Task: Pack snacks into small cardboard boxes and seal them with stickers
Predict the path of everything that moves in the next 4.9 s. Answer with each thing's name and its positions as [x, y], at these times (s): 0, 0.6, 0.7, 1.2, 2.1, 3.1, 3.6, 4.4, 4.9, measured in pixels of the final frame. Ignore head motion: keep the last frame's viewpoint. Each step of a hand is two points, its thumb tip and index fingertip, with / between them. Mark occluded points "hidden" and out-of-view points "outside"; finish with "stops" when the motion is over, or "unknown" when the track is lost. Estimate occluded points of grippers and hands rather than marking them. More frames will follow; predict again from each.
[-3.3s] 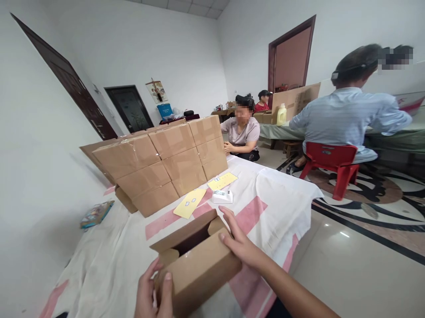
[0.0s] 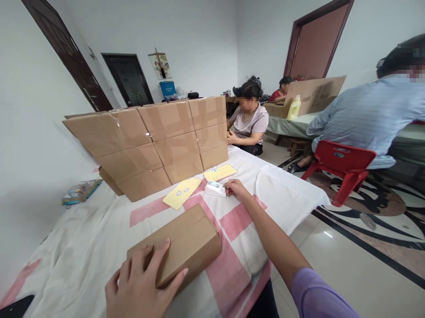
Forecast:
small cardboard box: [178, 246] [176, 248] [176, 247] [175, 247] [177, 248] [176, 255] [176, 251] [176, 249] [179, 244]
strip of clear tape: hidden hidden hidden hidden [226, 188] [173, 235] [184, 240] [182, 240] hidden
left hand: [170, 264]/[164, 243] [171, 264]/[164, 244] [171, 264]/[164, 244] [172, 265]/[165, 244] [172, 264]/[164, 243] [201, 250]/[182, 239] [196, 261]/[184, 241] [195, 263]/[184, 243] [195, 262]/[184, 245]
right hand: [223, 185]/[228, 187] [223, 185]/[228, 187] [223, 185]/[229, 187] [223, 185]/[228, 186] [224, 189]/[233, 187] [177, 243]/[175, 237] [193, 244]/[187, 235] [179, 239]/[189, 242] [186, 238]/[192, 231]

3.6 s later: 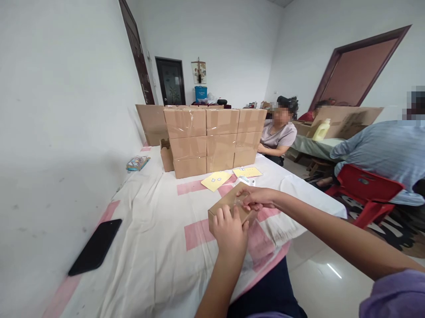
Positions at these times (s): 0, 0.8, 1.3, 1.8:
right hand: [246, 207]/[239, 202] [234, 203]/[241, 206] [235, 206]/[240, 202] [245, 203]/[238, 204]

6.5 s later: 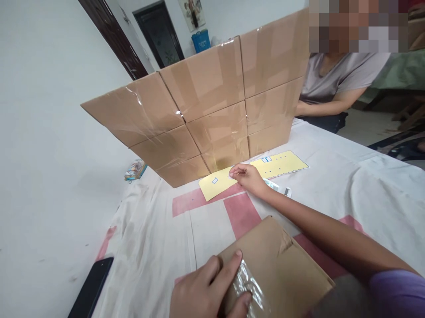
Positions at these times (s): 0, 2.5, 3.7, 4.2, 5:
small cardboard box: [272, 274] outside [238, 316] [247, 317] [225, 302]
small blue-edged white sticker: [232, 174] [316, 254] [293, 297] [293, 291] [278, 297]
left hand: [240, 290]/[236, 252] outside outside/[211, 307] outside/[222, 312] outside/[195, 294]
right hand: [230, 174]/[231, 175] [320, 254]/[310, 250] [293, 292]/[294, 282] [292, 289]/[295, 271] outside/[272, 304]

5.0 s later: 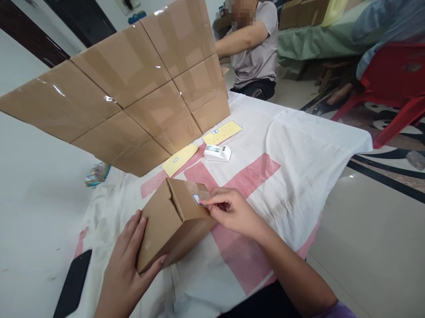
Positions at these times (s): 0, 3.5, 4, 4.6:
small cardboard box: [174, 221] [233, 97] stops
small cardboard box: hidden [101, 159] [76, 179] [90, 242]
blue snack packet: [98, 174] hidden [60, 187] [87, 285]
small blue-edged white sticker: [197, 199] hidden hidden [191, 95]
right hand: [207, 208]/[194, 203] [88, 164]/[92, 156] [72, 185]/[77, 179] [122, 266]/[139, 262]

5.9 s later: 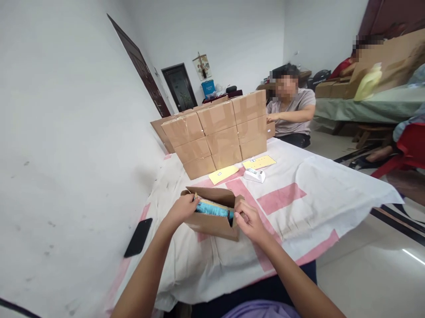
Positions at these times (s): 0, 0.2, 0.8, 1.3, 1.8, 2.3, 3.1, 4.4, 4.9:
small cardboard box: [212, 216] [213, 216] [208, 216] [205, 216] [203, 217] [206, 216] [208, 213] [209, 209] [209, 209]
blue snack packet: [212, 209] [212, 207] [207, 214] [199, 217] [199, 217] [199, 217] hidden hidden hidden
left hand: [199, 197]/[198, 205] [198, 198]/[198, 197] [195, 207]/[196, 216] [200, 228]/[194, 229] [195, 230]/[197, 228] [188, 231]/[186, 211] [196, 207]/[192, 191] [214, 217]/[207, 203] [214, 219]/[207, 204]
right hand: [235, 212]/[239, 219] [236, 212]/[240, 217] [235, 219]/[230, 204] [224, 233]/[218, 216] [232, 220]/[218, 213] [225, 212]/[218, 213] [225, 212]/[231, 188] [254, 169]/[257, 170] [254, 172]/[257, 171]

